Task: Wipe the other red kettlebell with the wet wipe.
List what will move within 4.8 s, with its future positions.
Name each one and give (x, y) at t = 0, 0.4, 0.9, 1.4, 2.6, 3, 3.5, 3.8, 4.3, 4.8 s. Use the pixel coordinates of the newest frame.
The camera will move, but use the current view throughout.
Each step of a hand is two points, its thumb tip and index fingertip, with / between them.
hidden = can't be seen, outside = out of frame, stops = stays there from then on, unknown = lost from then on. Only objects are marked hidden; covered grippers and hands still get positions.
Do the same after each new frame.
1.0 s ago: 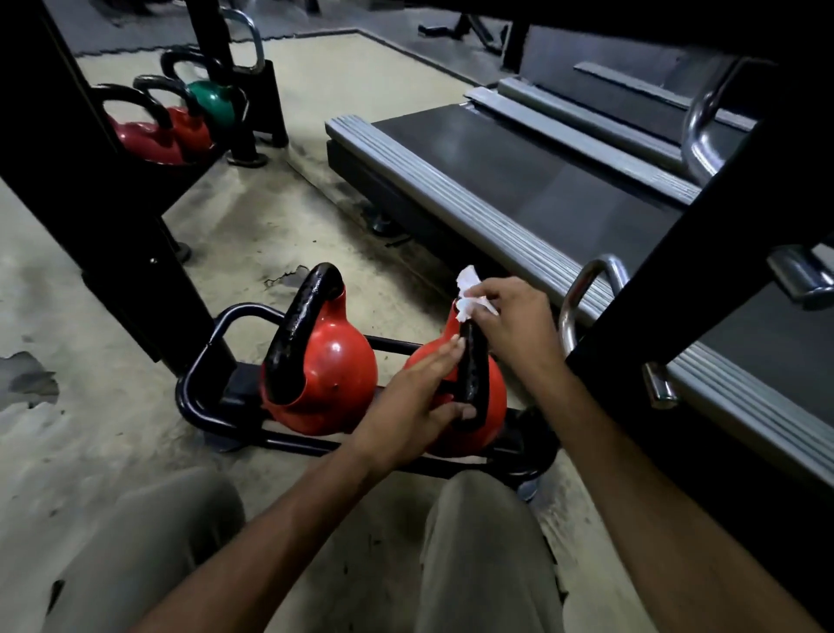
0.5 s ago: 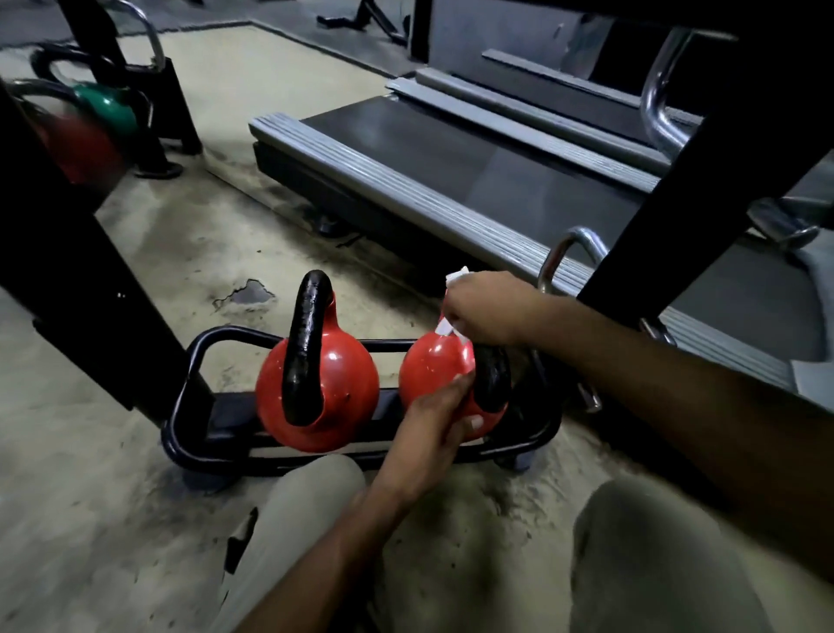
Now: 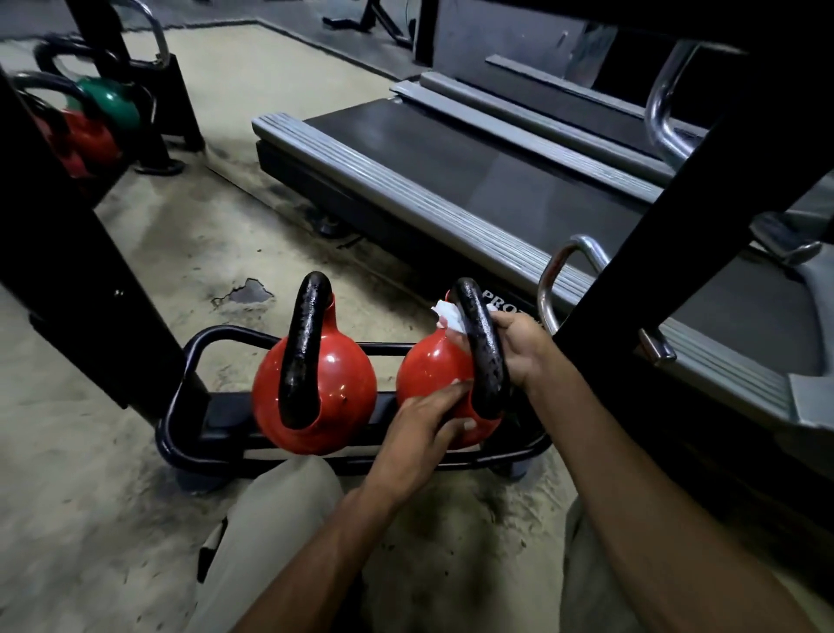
white wet wipe: (451, 316) (453, 295) (490, 301) (494, 315) (466, 340) (460, 333) (461, 324) (500, 325) (465, 328) (489, 351)
right hand: (474, 313)/(448, 316) (465, 318)/(441, 314) (498, 314)/(487, 324) (493, 324)/(485, 319) (489, 342)/(466, 347) (490, 332)/(464, 332) (472, 347)/(460, 328) (504, 338)/(493, 344) (467, 357)/(459, 338) (506, 350)/(491, 357)

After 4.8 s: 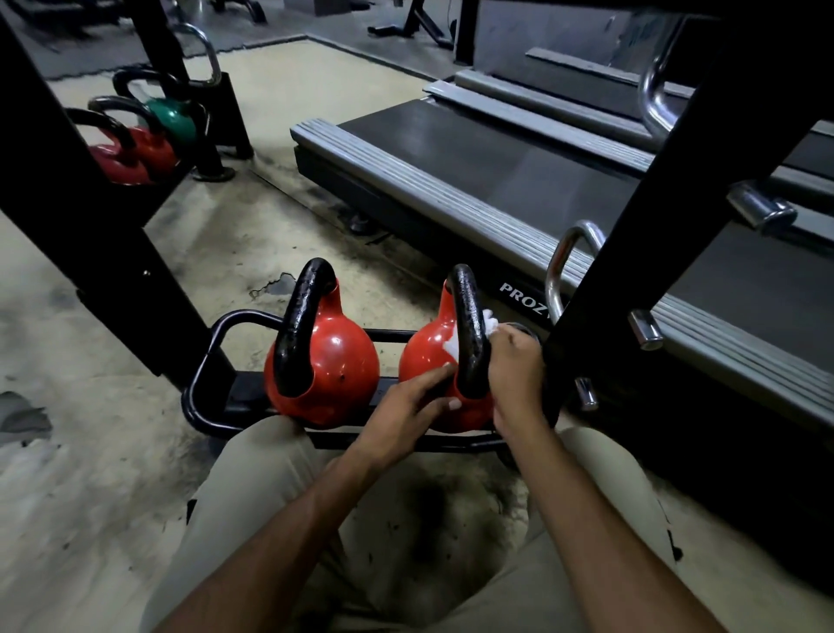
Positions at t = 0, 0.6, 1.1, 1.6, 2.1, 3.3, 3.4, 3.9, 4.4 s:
white wet wipe: (472, 333) (453, 312) (442, 357) (494, 333) (455, 322) (479, 358) (462, 347) (448, 348) (665, 387)
left hand: (458, 398)/(462, 361) (460, 399)/(466, 372) (456, 398)/(465, 373) (458, 397)/(464, 356) (457, 400)/(466, 380) (454, 399)/(456, 365) (454, 398)/(460, 379) (439, 400)/(456, 392) (655, 410)/(646, 393)
right hand: (490, 333)/(472, 338) (440, 359)/(459, 358) (450, 360)/(454, 360) (497, 344)/(481, 347) (446, 368)/(460, 355) (485, 374)/(482, 372) (468, 380)/(463, 368) (452, 377)/(459, 380) (691, 420)/(692, 397)

